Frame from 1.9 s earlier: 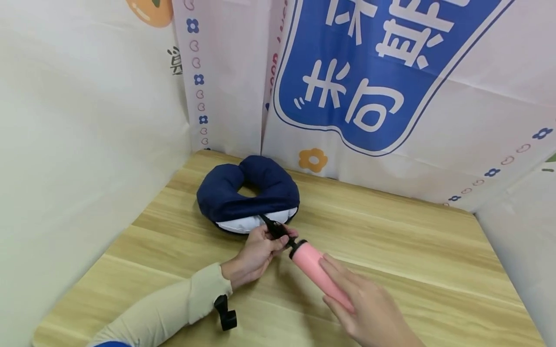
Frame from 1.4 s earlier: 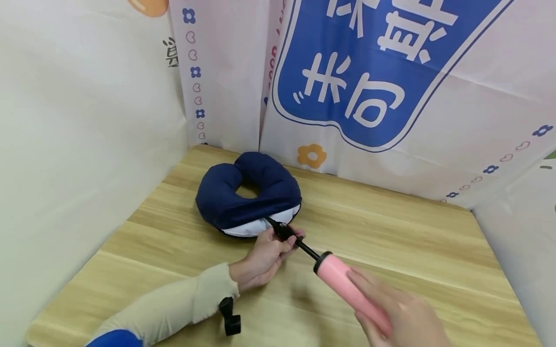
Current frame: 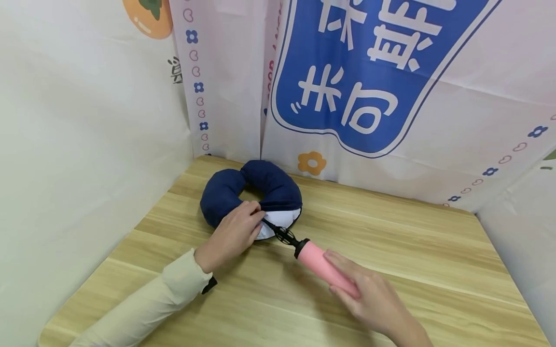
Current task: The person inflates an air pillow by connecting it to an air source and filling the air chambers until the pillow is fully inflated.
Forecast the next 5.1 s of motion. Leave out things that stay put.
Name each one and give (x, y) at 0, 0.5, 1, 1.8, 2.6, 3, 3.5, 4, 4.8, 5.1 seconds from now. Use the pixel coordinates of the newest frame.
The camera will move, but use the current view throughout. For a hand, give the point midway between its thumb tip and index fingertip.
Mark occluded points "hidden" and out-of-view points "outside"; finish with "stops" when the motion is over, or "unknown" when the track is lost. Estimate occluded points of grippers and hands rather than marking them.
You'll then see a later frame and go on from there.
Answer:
navy U-shaped air pillow: (253, 204) (252, 204) (253, 204) (252, 205) (251, 203) (260, 208) (267, 213) stops
pink hand air pump: (317, 260) (320, 257) (328, 261) (334, 256) (396, 254) (400, 244) (393, 236) (389, 238) stops
left hand: (257, 219) (258, 220) (259, 221) (258, 222) (252, 216) (264, 222) (273, 232) stops
right hand: (319, 270) (324, 263) (286, 242) (290, 242) (351, 231) (361, 221) (355, 217) (351, 221) (341, 219) (305, 237)

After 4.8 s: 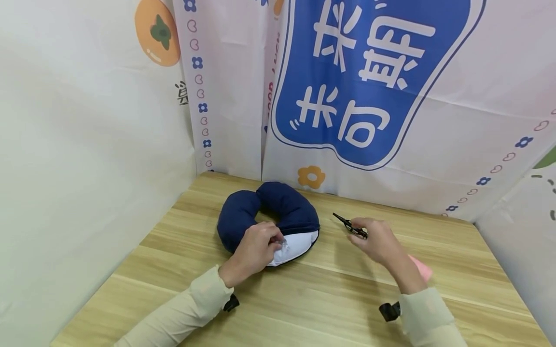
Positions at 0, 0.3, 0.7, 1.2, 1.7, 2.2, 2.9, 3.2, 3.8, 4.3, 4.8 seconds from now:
right hand: (340, 228) (305, 246) (284, 253) (281, 250) (278, 247) (275, 244) (275, 243) (274, 245) (274, 249) (275, 250) (302, 250)

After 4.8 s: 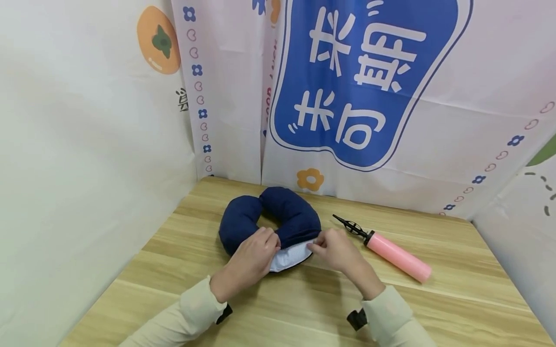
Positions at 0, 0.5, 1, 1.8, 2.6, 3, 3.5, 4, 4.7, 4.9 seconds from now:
navy U-shaped air pillow: (270, 230) (271, 232) (270, 230) (263, 222) (258, 221) (257, 213) (257, 214) (257, 215) (263, 218) (266, 219)
left hand: (270, 247) (272, 258) (267, 250) (259, 242) (274, 245) (278, 232) (272, 235) (266, 242) (264, 246) (269, 247)
right hand: (302, 251) (316, 239) (314, 239) (285, 246) (277, 247) (275, 231) (273, 231) (272, 234) (284, 238) (278, 243)

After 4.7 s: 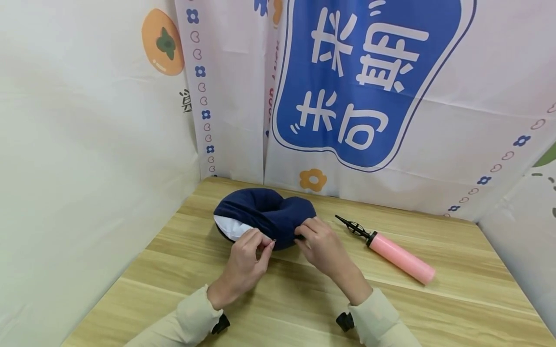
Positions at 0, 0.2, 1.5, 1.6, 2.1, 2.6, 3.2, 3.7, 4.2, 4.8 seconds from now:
navy U-shaped air pillow: (264, 218) (267, 219) (271, 217) (272, 217) (274, 216) (275, 216) (274, 216) (276, 216) (281, 217) (280, 216)
left hand: (265, 245) (271, 247) (259, 241) (262, 241) (263, 242) (256, 240) (254, 239) (247, 235) (254, 240) (239, 236)
right hand: (286, 238) (279, 243) (285, 242) (280, 242) (277, 237) (279, 236) (279, 237) (284, 238) (277, 243) (272, 238)

